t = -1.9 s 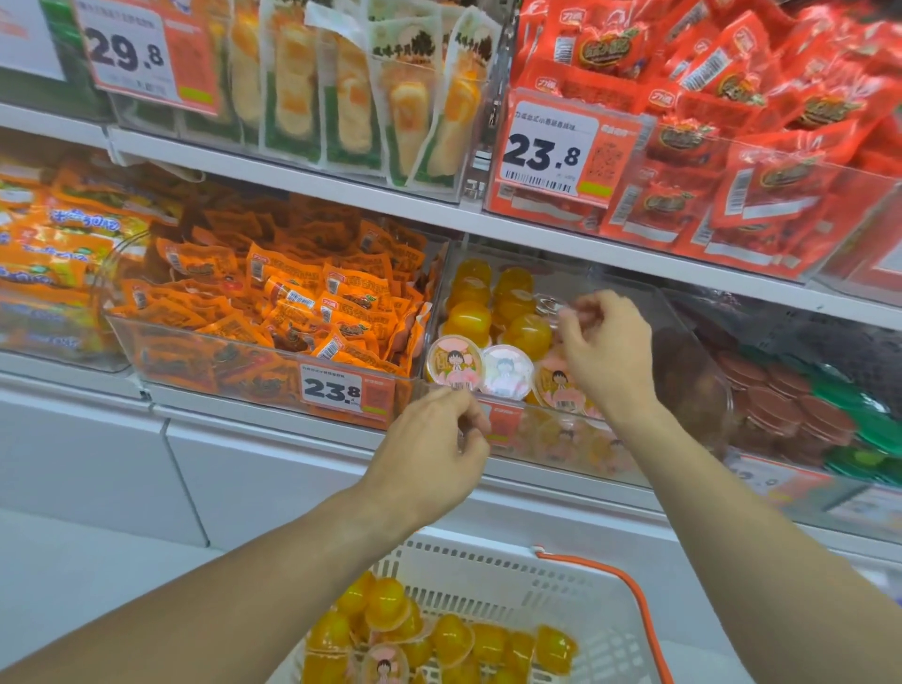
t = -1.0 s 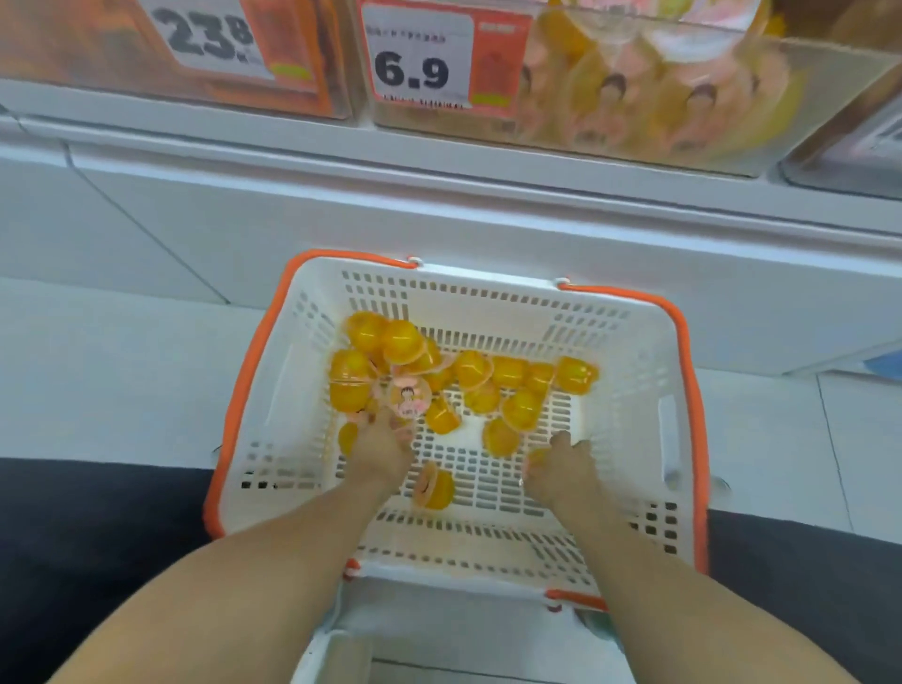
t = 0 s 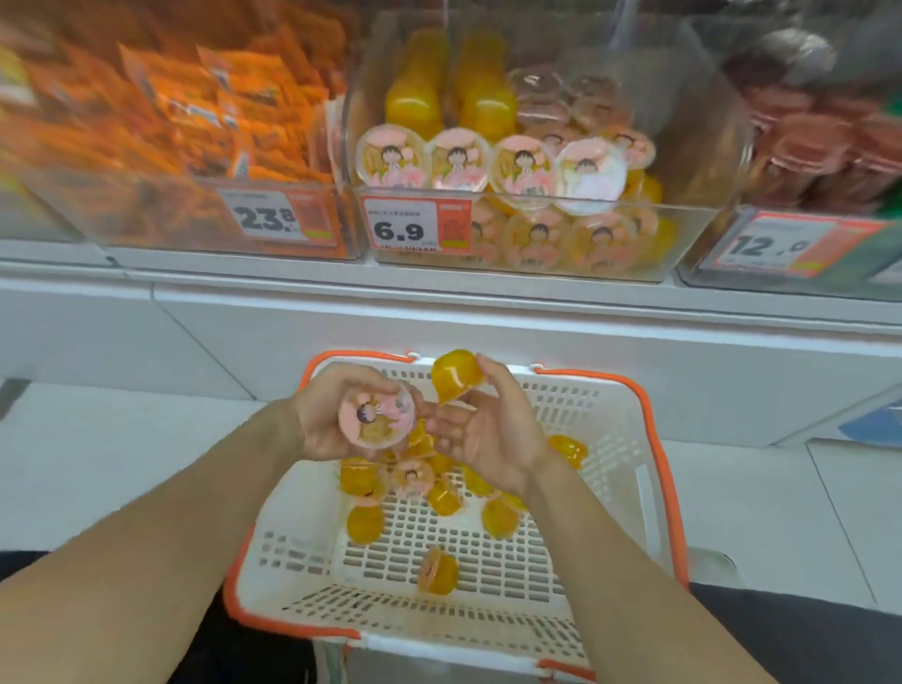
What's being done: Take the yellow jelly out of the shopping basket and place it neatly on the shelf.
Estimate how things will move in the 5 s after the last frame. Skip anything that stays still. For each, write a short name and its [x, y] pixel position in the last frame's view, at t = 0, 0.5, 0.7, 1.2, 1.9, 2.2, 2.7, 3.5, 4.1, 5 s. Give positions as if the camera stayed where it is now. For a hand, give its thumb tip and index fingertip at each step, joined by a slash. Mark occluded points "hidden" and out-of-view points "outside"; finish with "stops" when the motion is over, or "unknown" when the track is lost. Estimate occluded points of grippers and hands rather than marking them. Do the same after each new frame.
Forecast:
yellow jelly cup: [457, 375] [446, 310] [464, 285] [572, 29] [538, 66] stops
yellow jelly cup: [376, 415] [386, 345] [414, 329] [453, 250] [444, 246] [460, 248] [509, 238] [592, 88] [549, 95] hidden
left hand: [412, 393]/[426, 409] [424, 294]/[429, 344] [432, 273]/[441, 310] [422, 190]/[461, 210] [404, 182]/[441, 202] [432, 184]/[447, 206] [470, 191]/[476, 214] [445, 237]/[458, 250] [443, 249]/[458, 263] [403, 462]/[374, 431]
right hand: [467, 359]/[441, 395] [458, 297]/[421, 329] [459, 270]/[457, 318] [552, 30]/[572, 81] [534, 62]/[576, 30] [456, 165]/[442, 146] [500, 201]/[471, 221] [567, 21]/[587, 78] [534, 46]/[560, 100] [516, 528]/[529, 522]

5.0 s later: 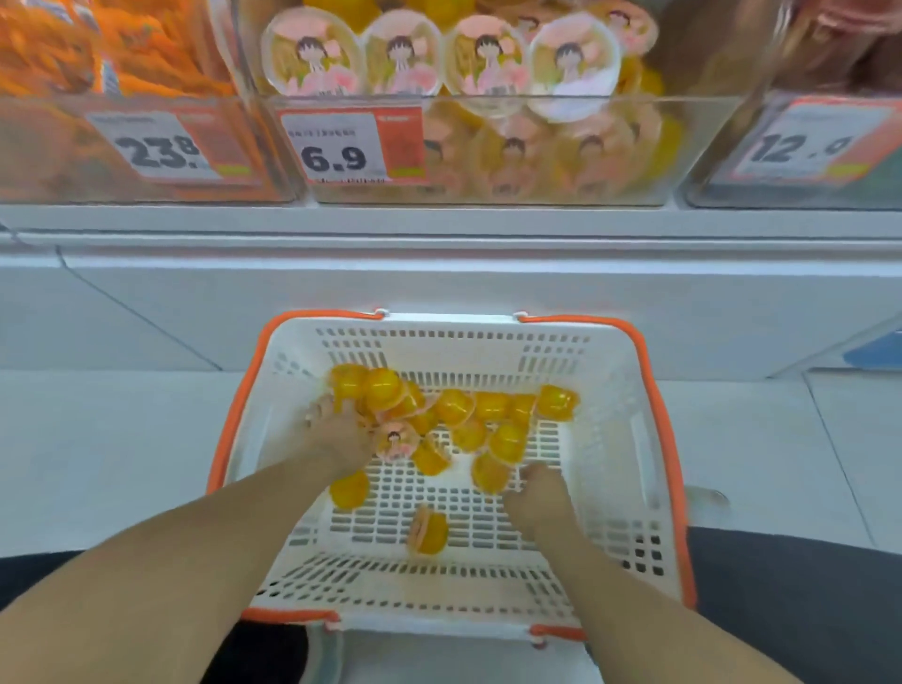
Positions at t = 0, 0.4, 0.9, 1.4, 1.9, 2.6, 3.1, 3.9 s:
yellow jelly cup: [509, 441] [508, 435] [470, 417] [508, 278] [426, 103] outside outside outside
yellow jelly cup: hidden [351, 422] [357, 408] [403, 342] [383, 242] [416, 214] [426, 230] [432, 231]
left hand: [383, 428]/[349, 396] [363, 435]/[341, 405] [379, 387]/[397, 402] [474, 211]/[467, 362] [358, 39]/[456, 182] [368, 76]/[409, 140] [374, 97]/[401, 148] [350, 102]/[404, 147]
right hand: [506, 486]/[520, 478] [490, 427]/[537, 424] [487, 401]/[453, 422] [517, 228]/[456, 250] outside/[368, 34] outside outside outside

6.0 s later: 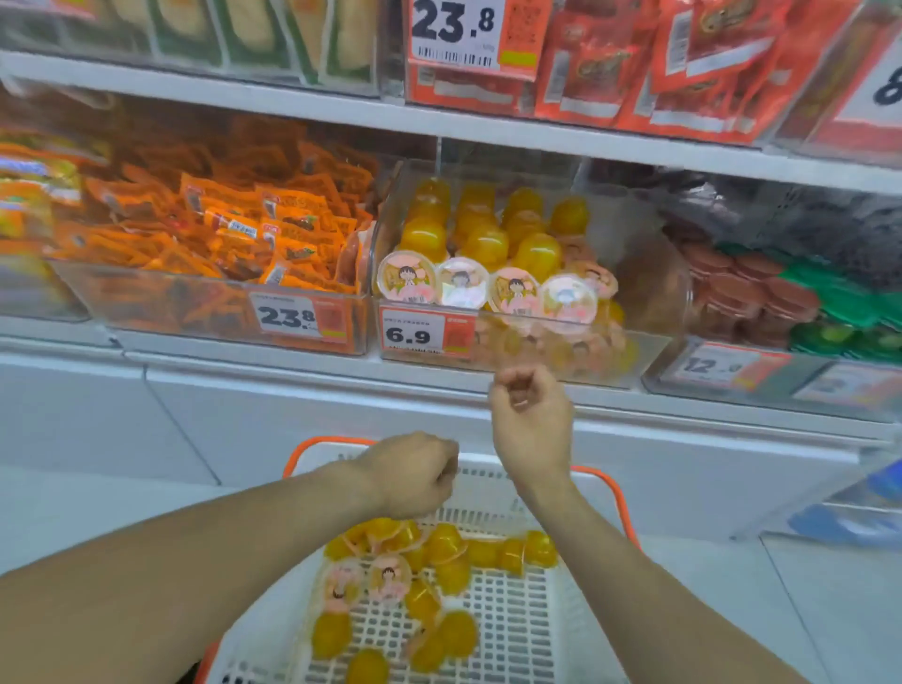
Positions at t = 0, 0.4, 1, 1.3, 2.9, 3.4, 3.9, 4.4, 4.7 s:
yellow jelly cup: [455, 633] [455, 633] [425, 634] [425, 647] [508, 341] [556, 274] [584, 233] [574, 233] [574, 233]
yellow jelly cup: [368, 668] hidden hidden hidden hidden hidden [452, 389] [446, 363] [457, 345]
right hand: [499, 387]/[496, 382] outside/[460, 674] [411, 643]/[424, 651] [427, 648]/[431, 635] [491, 328]/[485, 307] unknown

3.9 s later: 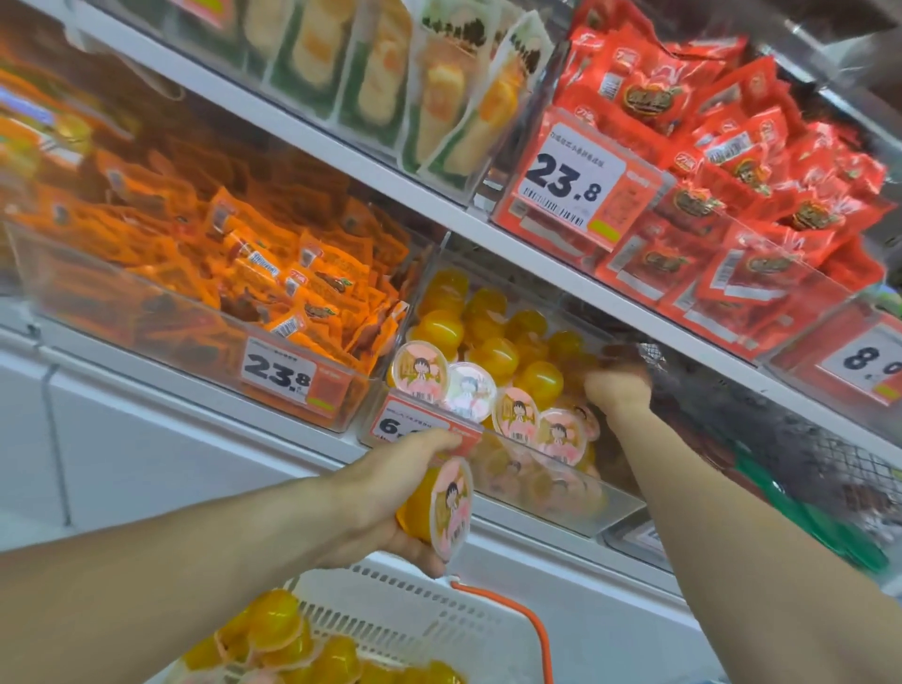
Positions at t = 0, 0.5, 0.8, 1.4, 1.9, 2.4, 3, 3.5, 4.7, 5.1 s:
yellow jelly cup: [438, 506] [451, 482] [484, 476] [513, 493] [620, 403] [591, 407] [587, 405] stops
yellow jelly cup: outside outside outside outside outside outside outside outside outside [613, 660]
yellow jelly cup: outside outside outside outside outside outside outside hidden outside [414, 678]
left hand: [470, 440]/[457, 433] [450, 443]/[476, 477] [501, 435]/[517, 480] [552, 468]/[535, 424] [445, 492]/[465, 406] [439, 484]/[454, 419] [440, 469]/[450, 457] outside outside [476, 641]/[490, 672]
right hand: [588, 354]/[603, 353] [607, 378]/[606, 370] [476, 502]/[477, 457] [519, 463]/[460, 473] [602, 390]/[626, 390] [596, 389]/[609, 413] [596, 420]/[589, 429] outside [402, 665]/outside [509, 565]/[487, 582]

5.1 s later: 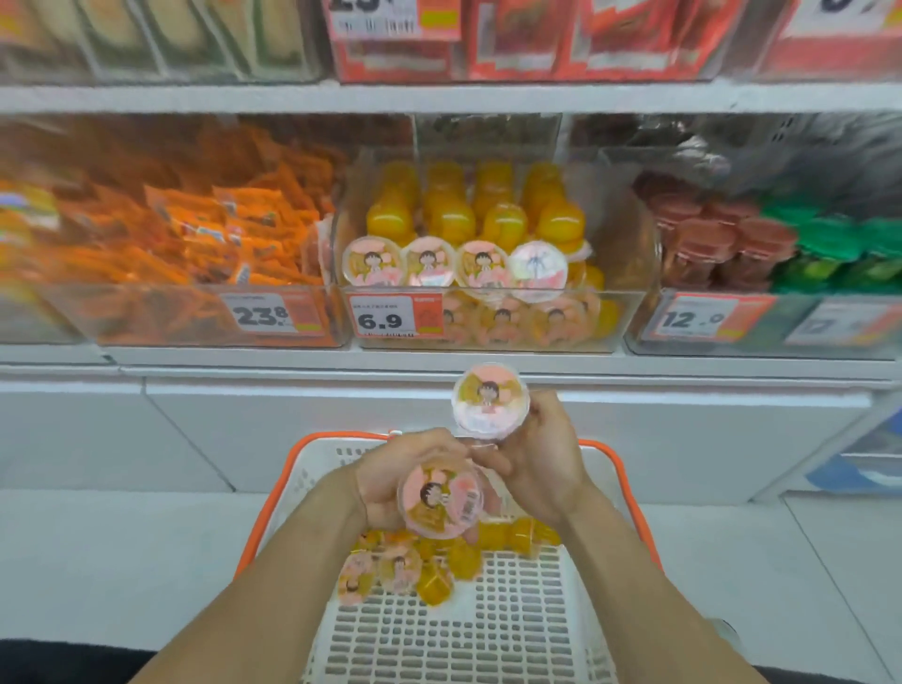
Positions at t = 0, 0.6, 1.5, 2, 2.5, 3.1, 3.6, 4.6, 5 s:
yellow jelly cup: [490, 401] [516, 319] [572, 163] [569, 172] [571, 183] stops
yellow jelly cup: [440, 496] [474, 413] [452, 326] [453, 310] [452, 318] [471, 280] [505, 281] [583, 184] [576, 188]
left hand: [479, 456]/[509, 478] [494, 326]/[513, 370] [484, 287]/[503, 318] [480, 287]/[493, 302] [473, 290]/[487, 305] [485, 249]/[522, 272] [512, 281]/[525, 294] [499, 297]/[498, 264] [500, 289]/[506, 257]
right hand: [510, 395]/[477, 410] [559, 286]/[534, 280] [579, 171]/[598, 170] [582, 160]/[576, 158] [572, 182]/[574, 191] [501, 275]/[509, 270] [527, 299]/[540, 338] [601, 180]/[606, 189] [579, 170]/[588, 176]

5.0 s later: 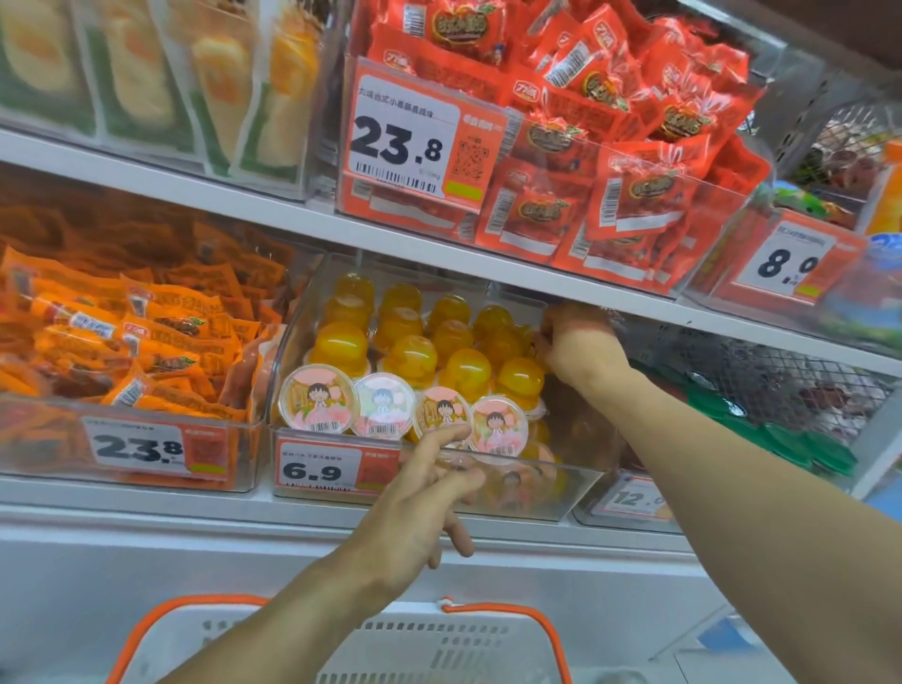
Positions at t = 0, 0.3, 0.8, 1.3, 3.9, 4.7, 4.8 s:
yellow jelly cup: hidden hidden hidden hidden [441, 545] [589, 361] [579, 353]
yellow jelly cup: hidden hidden hidden hidden [385, 664] [483, 617] [486, 620]
left hand: [480, 468]/[483, 422] [474, 466]/[480, 421] [480, 464]/[477, 423] [462, 599]/[467, 624] [443, 566]/[437, 619] [495, 555]/[515, 591] [496, 558]/[514, 594]
right hand: [541, 328]/[547, 334] [537, 334]/[541, 340] [553, 355]/[547, 359] [556, 473]/[532, 468] [445, 514]/[436, 583] [570, 356]/[572, 358] [569, 365]/[571, 378]

